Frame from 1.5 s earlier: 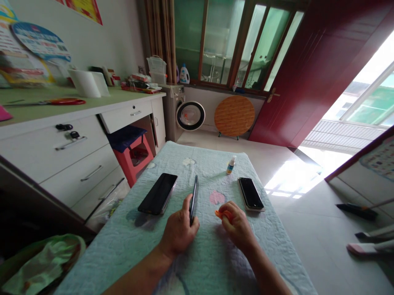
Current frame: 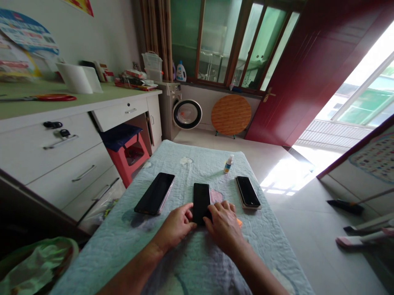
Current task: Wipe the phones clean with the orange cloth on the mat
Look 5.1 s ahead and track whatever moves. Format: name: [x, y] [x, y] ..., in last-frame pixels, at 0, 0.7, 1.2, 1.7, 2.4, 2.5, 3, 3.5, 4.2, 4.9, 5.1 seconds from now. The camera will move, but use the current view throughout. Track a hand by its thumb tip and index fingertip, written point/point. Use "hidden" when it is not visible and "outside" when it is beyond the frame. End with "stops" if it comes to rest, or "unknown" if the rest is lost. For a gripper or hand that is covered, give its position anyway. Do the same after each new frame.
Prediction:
black smartphone: [201, 204] [201, 200] [200, 199] [199, 198] [248, 186] [248, 186] [246, 187] [246, 188] [249, 191] stops
orange cloth: [239, 223] [239, 223] [239, 223] [239, 223] [239, 223] [239, 223] [239, 223] [239, 223] [226, 222] [219, 213] [212, 212]
left hand: [195, 225]/[197, 206] [188, 216]/[189, 194] [187, 216]/[192, 194] [188, 216]/[190, 194] [188, 216]/[189, 195] [187, 217]/[189, 195] [188, 217]/[190, 196] [189, 213]/[194, 201] [164, 193]/[153, 180] [162, 196]/[148, 181] [162, 196]/[148, 182]
right hand: [206, 218]/[208, 216] [197, 214]/[206, 200] [196, 213]/[207, 196] [199, 212]/[206, 193] [246, 193]/[255, 183] [246, 193]/[256, 184] [244, 194]/[253, 185] [243, 195]/[254, 186] [222, 229]/[219, 218] [215, 213]/[216, 216] [208, 215]/[208, 209]

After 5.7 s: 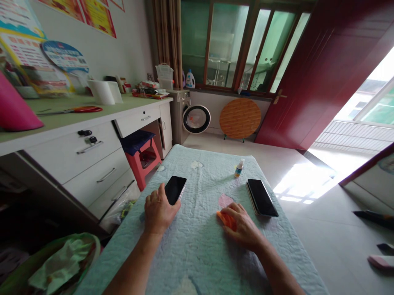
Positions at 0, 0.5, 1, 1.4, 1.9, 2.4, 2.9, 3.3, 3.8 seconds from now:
large black smartphone: [172, 193] [174, 191] [207, 207] [207, 208] [206, 214] [215, 213] stops
orange cloth: [226, 220] [225, 217] [226, 216] [227, 215] [231, 211] [227, 209] [223, 209] [223, 216] [222, 211]
left hand: [175, 198]/[163, 184] [179, 197]/[168, 182] [207, 216]/[202, 195] [208, 217]/[202, 197] [202, 236]/[205, 201] [215, 237]/[211, 208] [218, 235]/[210, 209] stops
right hand: [222, 221]/[220, 219] [223, 216]/[223, 221] [225, 217]/[222, 217] [226, 216]/[223, 217] [228, 211]/[225, 212] [226, 208]/[222, 208] [223, 212]/[217, 211] [221, 215]/[218, 214] [221, 216]/[218, 218]

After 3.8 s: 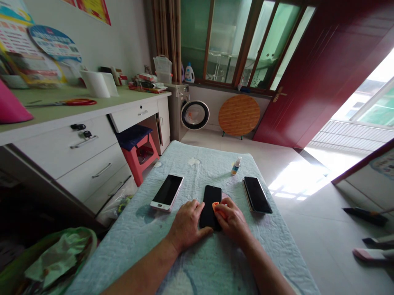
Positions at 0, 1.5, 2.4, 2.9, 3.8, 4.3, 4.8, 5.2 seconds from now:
orange cloth: [217, 208] [220, 204] [221, 221] [206, 223] [221, 206] [221, 209] [217, 217] [218, 200]
right hand: [217, 212]/[214, 214] [220, 205]/[215, 206] [226, 224]/[219, 230] [210, 223]/[205, 230] [223, 209]/[217, 209] [223, 212]/[216, 212] [221, 220]/[215, 225] [221, 201]/[216, 204]

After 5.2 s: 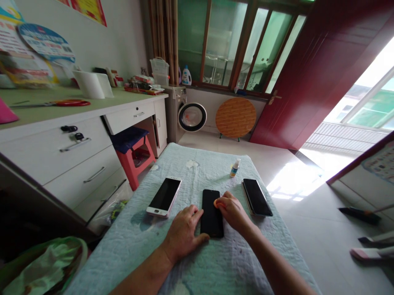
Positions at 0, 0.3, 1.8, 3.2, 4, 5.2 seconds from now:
orange cloth: [217, 203] [219, 191] [203, 190] [209, 215] [202, 203] [203, 194]
left hand: [212, 236]/[205, 214] [209, 237]/[205, 214] [212, 234]/[205, 213] [211, 235]/[206, 213] [211, 235]/[202, 202] [212, 235]/[207, 212]
right hand: [220, 204]/[215, 208] [219, 191]/[215, 193] [206, 190]/[202, 193] [214, 216]/[207, 221] [205, 203]/[201, 207] [207, 192]/[202, 194]

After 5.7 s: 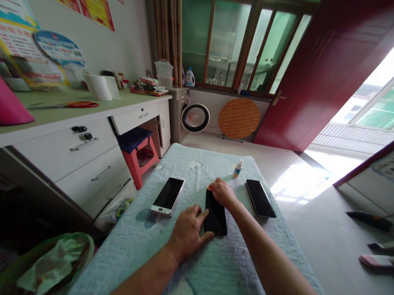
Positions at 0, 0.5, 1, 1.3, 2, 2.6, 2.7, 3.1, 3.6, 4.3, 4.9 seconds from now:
orange cloth: [210, 188] [220, 187] [207, 189] [212, 187] [224, 193] [232, 233] [231, 234] [226, 203] [219, 188] [223, 190] [229, 222]
right hand: [213, 188]/[209, 190] [221, 189]/[216, 190] [209, 188]/[206, 189] [214, 188]/[210, 189] [226, 194]/[223, 193] [232, 234]/[227, 237] [232, 236]/[228, 241] [227, 203]/[224, 204] [220, 189]/[215, 190] [224, 189]/[220, 189] [229, 223]/[226, 227]

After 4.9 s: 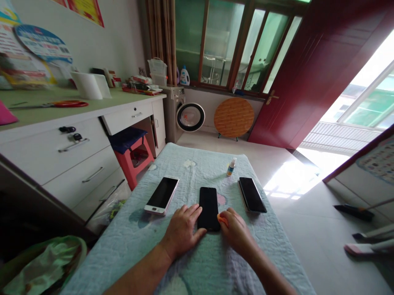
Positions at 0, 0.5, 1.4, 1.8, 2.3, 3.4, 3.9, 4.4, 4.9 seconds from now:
large black smartphone: [209, 208] [207, 208] [208, 211] [209, 216] [208, 211] [208, 201] [208, 214] [209, 211] [208, 209]
orange cloth: [222, 219] [217, 224] [201, 187] [200, 188] [199, 189] hidden [198, 197] [202, 186] [218, 189]
left hand: [204, 230]/[203, 209] [206, 231]/[202, 210] [207, 231]/[204, 214] [204, 231]/[203, 217] [206, 230]/[203, 218] [198, 225]/[195, 195] [204, 228]/[195, 197] [205, 230]/[206, 211] [207, 231]/[205, 211]
right hand: [222, 219]/[219, 224] [220, 227]/[214, 227] [202, 187]/[199, 190] [199, 203]/[197, 208] [200, 187]/[198, 190] [198, 227]/[197, 232] [201, 196]/[197, 200] [204, 185]/[201, 187] [219, 188]/[217, 190]

